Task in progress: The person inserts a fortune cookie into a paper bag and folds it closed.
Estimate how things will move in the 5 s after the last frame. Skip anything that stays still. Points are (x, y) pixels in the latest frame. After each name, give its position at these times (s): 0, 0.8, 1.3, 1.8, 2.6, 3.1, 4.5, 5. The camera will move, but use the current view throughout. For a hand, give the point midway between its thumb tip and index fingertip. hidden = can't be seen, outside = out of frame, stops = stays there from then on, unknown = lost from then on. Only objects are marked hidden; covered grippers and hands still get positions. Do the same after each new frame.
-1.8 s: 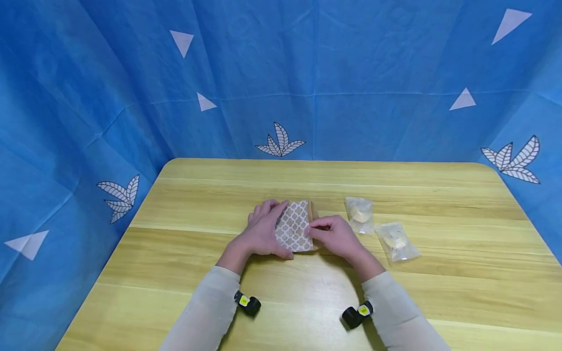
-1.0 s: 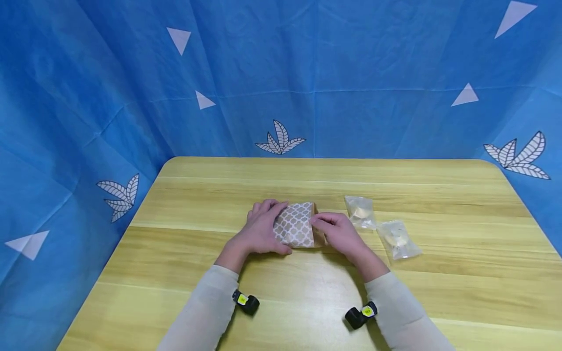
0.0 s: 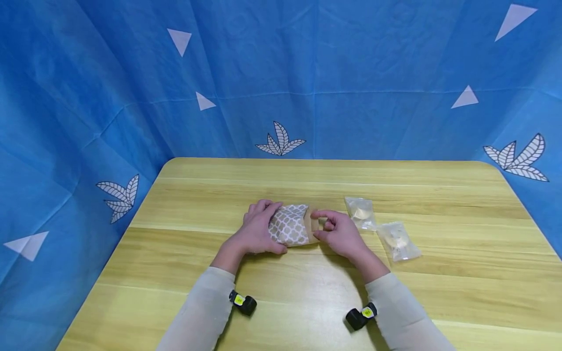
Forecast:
right hand: (314, 224) (309, 225) (309, 224) (309, 222) (316, 220) (316, 223) (350, 204) (361, 206)

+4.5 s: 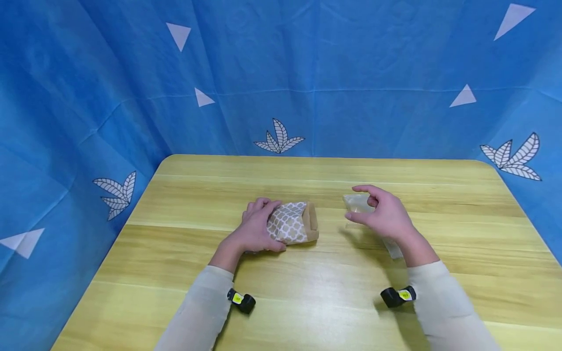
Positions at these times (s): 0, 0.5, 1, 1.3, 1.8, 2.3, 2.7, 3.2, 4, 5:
fortune cookie in clear wrapper: (359, 209) (359, 209) (355, 211) (351, 211) (349, 212) (350, 212) (349, 211) (349, 211) (344, 212) (328, 222)
right hand: (349, 201) (360, 204) (355, 209) (349, 209) (354, 209) (354, 212) (353, 211) (352, 213) (347, 212) (332, 222)

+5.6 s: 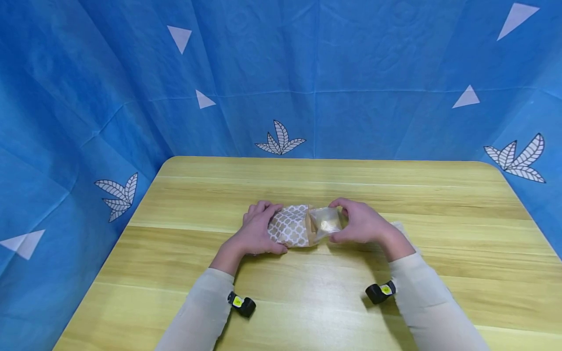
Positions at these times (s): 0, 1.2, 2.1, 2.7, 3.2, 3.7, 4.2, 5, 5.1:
fortune cookie in clear wrapper: (326, 224) (318, 227) (317, 226) (314, 225) (311, 225) (309, 226) (307, 226) hidden hidden
right hand: (331, 223) (330, 220) (332, 223) (327, 223) (323, 224) (319, 224) (317, 224) (310, 226) (309, 226)

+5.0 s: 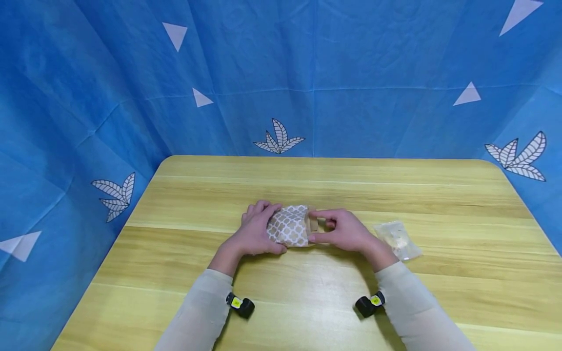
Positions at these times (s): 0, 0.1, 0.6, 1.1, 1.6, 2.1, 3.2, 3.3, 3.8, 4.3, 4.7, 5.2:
fortune cookie in clear wrapper: (399, 240) (399, 240) (399, 240) (399, 240) (399, 240) (399, 240) (382, 236) (378, 235) (360, 230) (355, 229) stops
right hand: (309, 226) (308, 225) (306, 226) (329, 219) (365, 219) (391, 228) (382, 233) (377, 232) (359, 227) (356, 222) stops

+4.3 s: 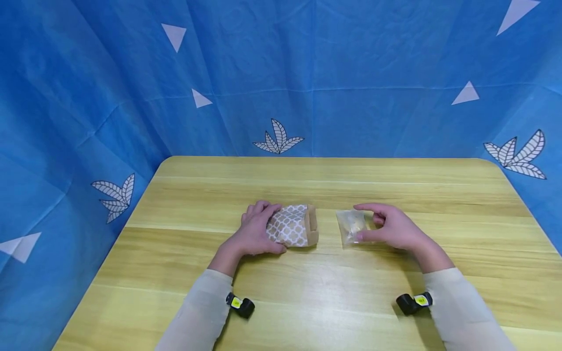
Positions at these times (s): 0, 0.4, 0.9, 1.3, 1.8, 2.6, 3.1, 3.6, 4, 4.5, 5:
fortune cookie in clear wrapper: (354, 227) (353, 228) (352, 228) (352, 228) (353, 229) (335, 229) (323, 227) (321, 223) (318, 224) stops
right hand: (355, 222) (355, 223) (354, 225) (356, 224) (355, 228) (338, 226) (327, 227) (325, 223) (321, 224) (320, 224) (330, 222)

